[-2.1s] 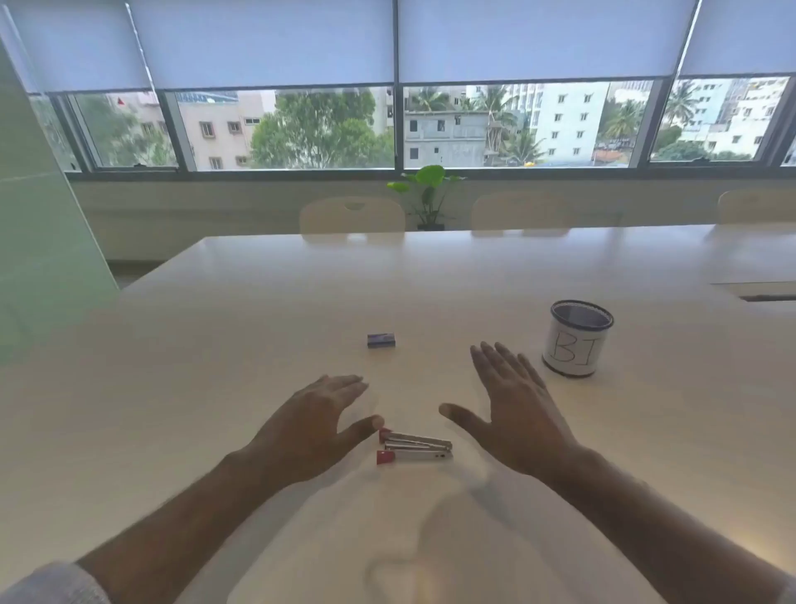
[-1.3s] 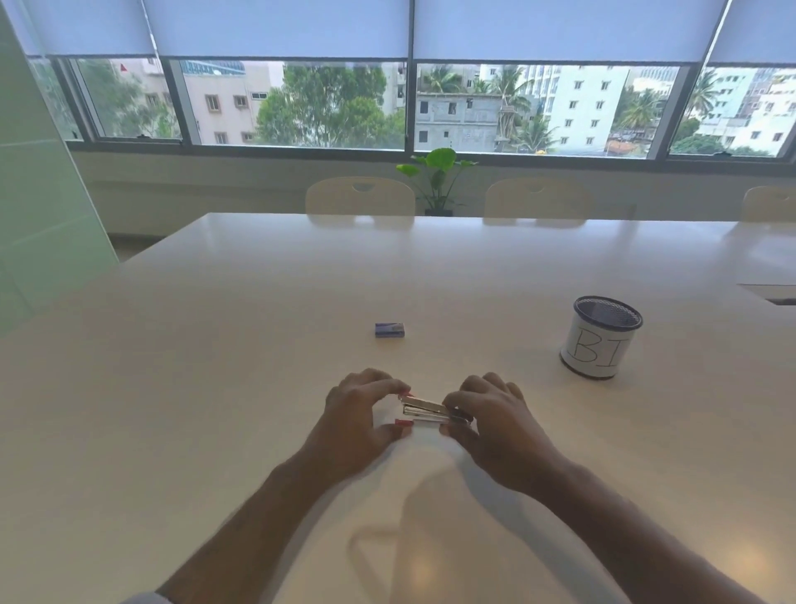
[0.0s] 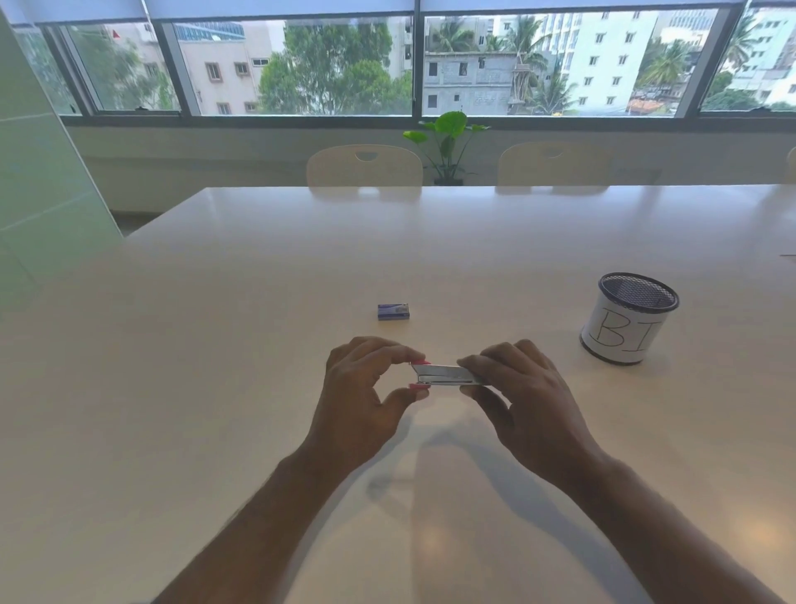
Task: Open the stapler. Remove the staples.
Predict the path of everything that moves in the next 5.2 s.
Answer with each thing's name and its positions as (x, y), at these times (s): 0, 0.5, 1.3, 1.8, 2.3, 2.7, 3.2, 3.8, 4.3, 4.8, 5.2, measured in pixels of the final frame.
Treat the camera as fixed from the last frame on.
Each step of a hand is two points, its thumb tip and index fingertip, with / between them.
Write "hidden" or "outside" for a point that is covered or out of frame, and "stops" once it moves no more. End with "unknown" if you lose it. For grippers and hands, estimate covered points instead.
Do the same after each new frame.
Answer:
small metal stapler with red tips: (445, 376) (447, 375) (449, 382) (453, 387) (461, 382) (461, 399) (461, 419) (462, 391) (464, 382) (478, 406) (460, 400)
left hand: (429, 385)/(424, 352) (430, 384)/(424, 354) (431, 390)/(426, 357) (440, 400)/(437, 366) (447, 397)/(433, 345) (438, 387)/(451, 395) (436, 413)/(440, 413) (416, 390)/(420, 376) (421, 393)/(427, 374) (446, 408)/(456, 398) (440, 409)/(450, 391)
right hand: (469, 385)/(462, 361) (470, 384)/(464, 357) (464, 397)/(455, 351) (460, 405)/(450, 377) (459, 401)/(457, 372) (441, 416)/(451, 384) (464, 381)/(472, 385) (519, 354)/(505, 348) (475, 378)/(481, 360) (448, 399)/(453, 404) (473, 400)/(470, 397)

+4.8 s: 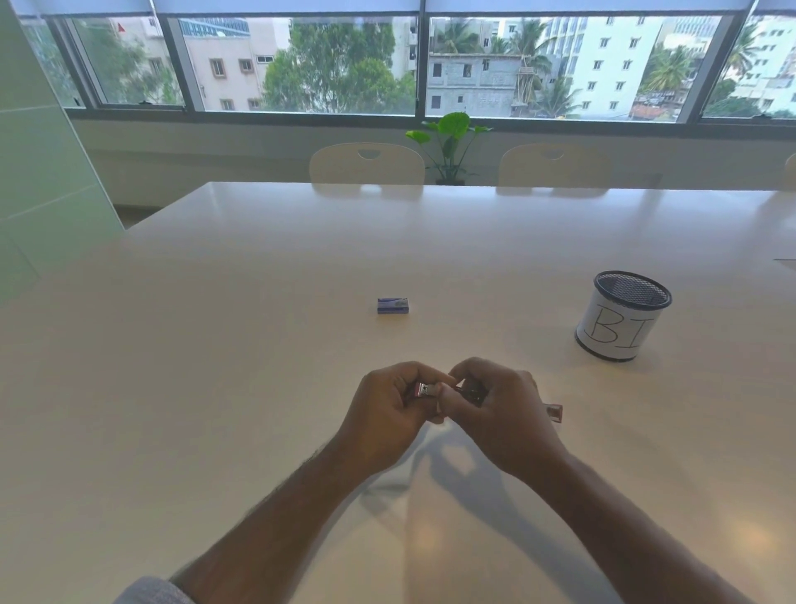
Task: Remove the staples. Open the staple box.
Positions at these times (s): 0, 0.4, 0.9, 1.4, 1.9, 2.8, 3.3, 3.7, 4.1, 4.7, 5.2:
small metal stapler with red tips: (473, 395) (455, 390) (464, 385) (458, 388) (467, 369) (467, 428) (476, 431) stops
small blue staple box: (393, 305) (393, 305) (393, 305) (393, 305) (393, 305) (393, 305) (393, 305) (393, 305) (394, 307) (430, 340) (426, 359)
left hand: (442, 396)/(451, 386) (436, 398)/(446, 381) (419, 388)/(429, 374) (416, 377)/(429, 366) (424, 386)/(432, 367) (428, 429)/(422, 417) (421, 391)/(412, 376) (385, 320)/(377, 289) (385, 315)/(382, 305) (423, 365)/(416, 336) (411, 375)/(408, 345)
right hand: (444, 386)/(448, 393) (468, 388)/(465, 386) (472, 388)/(475, 378) (469, 392)/(459, 393) (478, 386)/(474, 356) (484, 441)/(477, 427) (489, 401)/(490, 393) (486, 368)/(481, 369) (483, 347)/(480, 348) (453, 353)/(451, 342) (461, 369)/(455, 358)

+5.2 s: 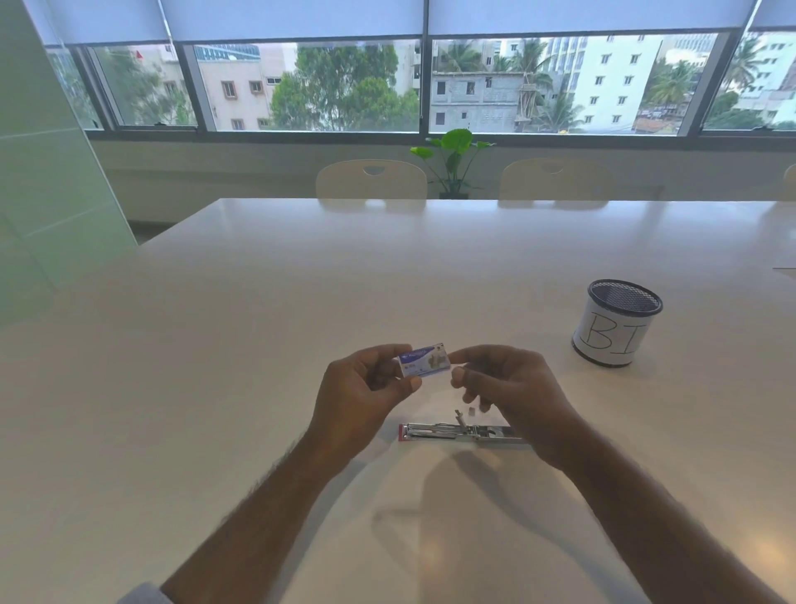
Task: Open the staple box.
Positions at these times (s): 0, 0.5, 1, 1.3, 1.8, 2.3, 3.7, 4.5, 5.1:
small blue staple box: (424, 361) (376, 360) (371, 339) (377, 335) (377, 335) (377, 335) (427, 374) (444, 368) (432, 378)
left hand: (411, 378)/(408, 350) (366, 366)/(367, 344) (363, 341)/(359, 327) (362, 337)/(349, 314) (387, 360)/(385, 331) (351, 338)/(363, 312) (431, 393)/(424, 356) (414, 380)/(420, 367) (404, 384)/(409, 386)
right hand: (459, 373)/(453, 362) (470, 407)/(466, 399) (475, 389)/(472, 388) (528, 330)/(525, 325) (636, 292)/(619, 286) (570, 292)/(558, 288) (451, 369)/(444, 375) (463, 367)/(453, 370) (454, 378)/(450, 378)

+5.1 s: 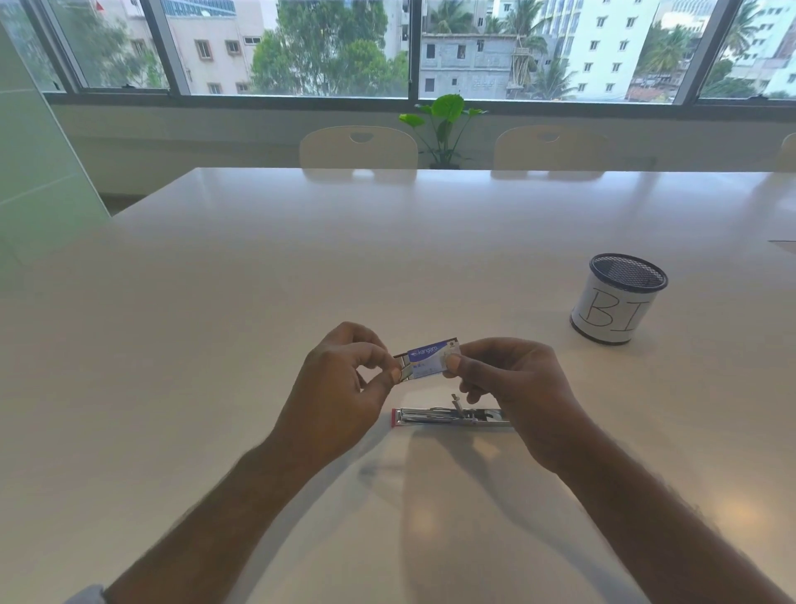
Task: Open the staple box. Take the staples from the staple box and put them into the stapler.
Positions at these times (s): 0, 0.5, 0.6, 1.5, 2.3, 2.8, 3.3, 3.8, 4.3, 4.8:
small blue staple box: (427, 360) (441, 351) (447, 347) (440, 348) (423, 353) (424, 355) (417, 342) (399, 288) (387, 295) (387, 295)
longer strip of staples: hidden (384, 342) (369, 326) hidden hidden hidden (355, 370) (363, 365) (371, 360) (380, 354)
left hand: (397, 368)/(403, 371) (368, 340)/(377, 344) (361, 330)/(370, 330) (401, 357)/(413, 349) (387, 353)/(405, 350) (397, 350)/(405, 350) (372, 344)/(379, 342) (351, 370)/(358, 338) (352, 340)/(370, 331) (371, 328)/(397, 342)
right hand: (451, 361)/(446, 362) (465, 350)/(461, 353) (473, 346)/(464, 349) (462, 348)/(462, 336) (447, 366)/(438, 335) (448, 367)/(438, 338) (431, 353)/(430, 330) (407, 288)/(413, 281) (396, 289)/(398, 272) (391, 360)/(385, 341)

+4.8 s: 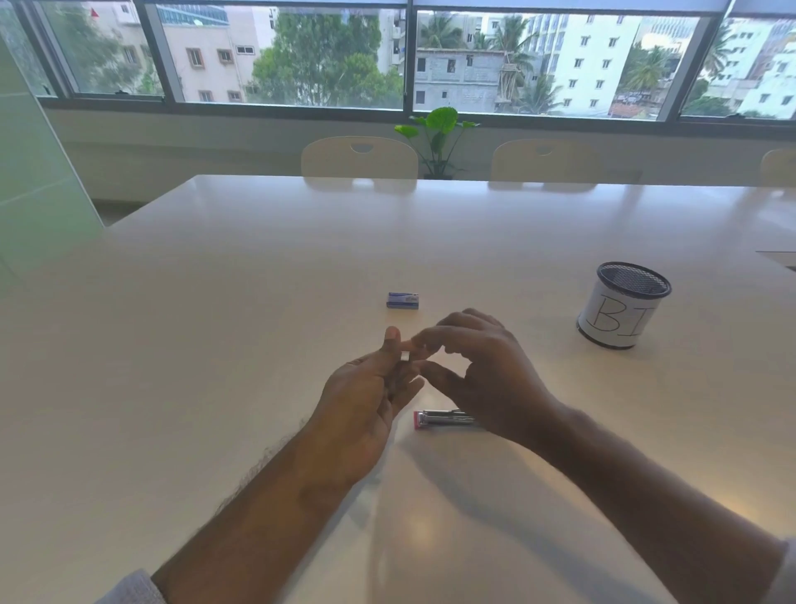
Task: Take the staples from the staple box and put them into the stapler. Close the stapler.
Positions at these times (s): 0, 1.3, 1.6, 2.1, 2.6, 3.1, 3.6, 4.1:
small metal stapler with red tips: (463, 420) (470, 418) (468, 420) (470, 418) (472, 418) (467, 419) (482, 418) (473, 416)
longer strip of staples: (405, 356) (467, 416) (465, 417) (464, 414) (464, 416) (463, 416) (462, 416) hidden
left hand: (399, 331)/(425, 344) (437, 419)/(438, 405) (438, 421)/(436, 408) (438, 420)/(438, 409) (438, 421)/(438, 408) (439, 421)/(437, 409) (433, 422)/(433, 414) (433, 421)/(432, 413)
right hand: (417, 363)/(412, 344) (474, 429)/(476, 419) (476, 437)/(477, 423) (475, 429)/(475, 422) (479, 428)/(468, 422) (464, 421)/(460, 420) (487, 384)/(496, 399) (467, 421)/(455, 422)

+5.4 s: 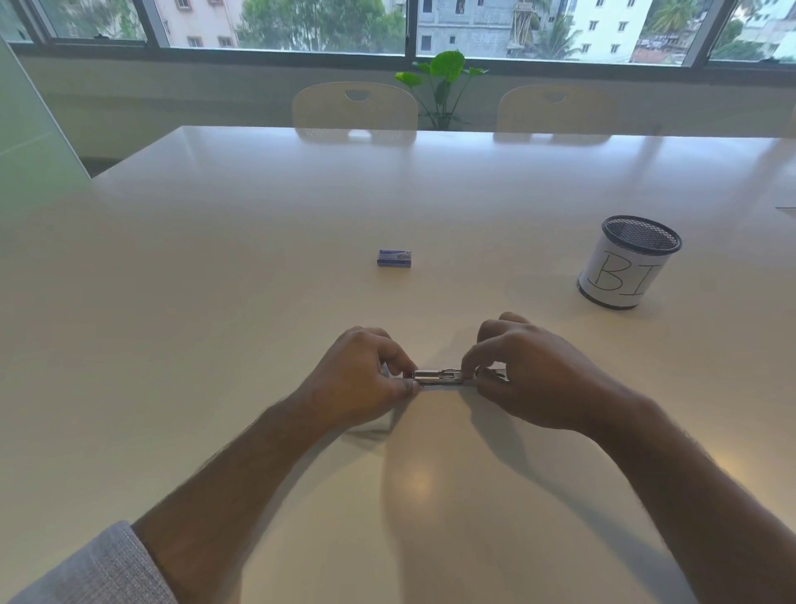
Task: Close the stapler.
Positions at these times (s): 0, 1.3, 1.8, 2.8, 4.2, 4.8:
small metal stapler with red tips: (463, 376) (460, 376) (446, 376) (470, 364) (453, 337) (453, 338)
left hand: (420, 383)/(420, 374) (421, 382)/(419, 376) (421, 383)/(419, 377) (411, 376)/(408, 370) (445, 354)/(441, 300) (443, 351)/(440, 308)
right hand: (473, 375)/(458, 379) (469, 374)/(456, 354) (448, 377)/(444, 368) (495, 376)/(497, 367) (448, 353)/(432, 316) (451, 355)/(437, 318)

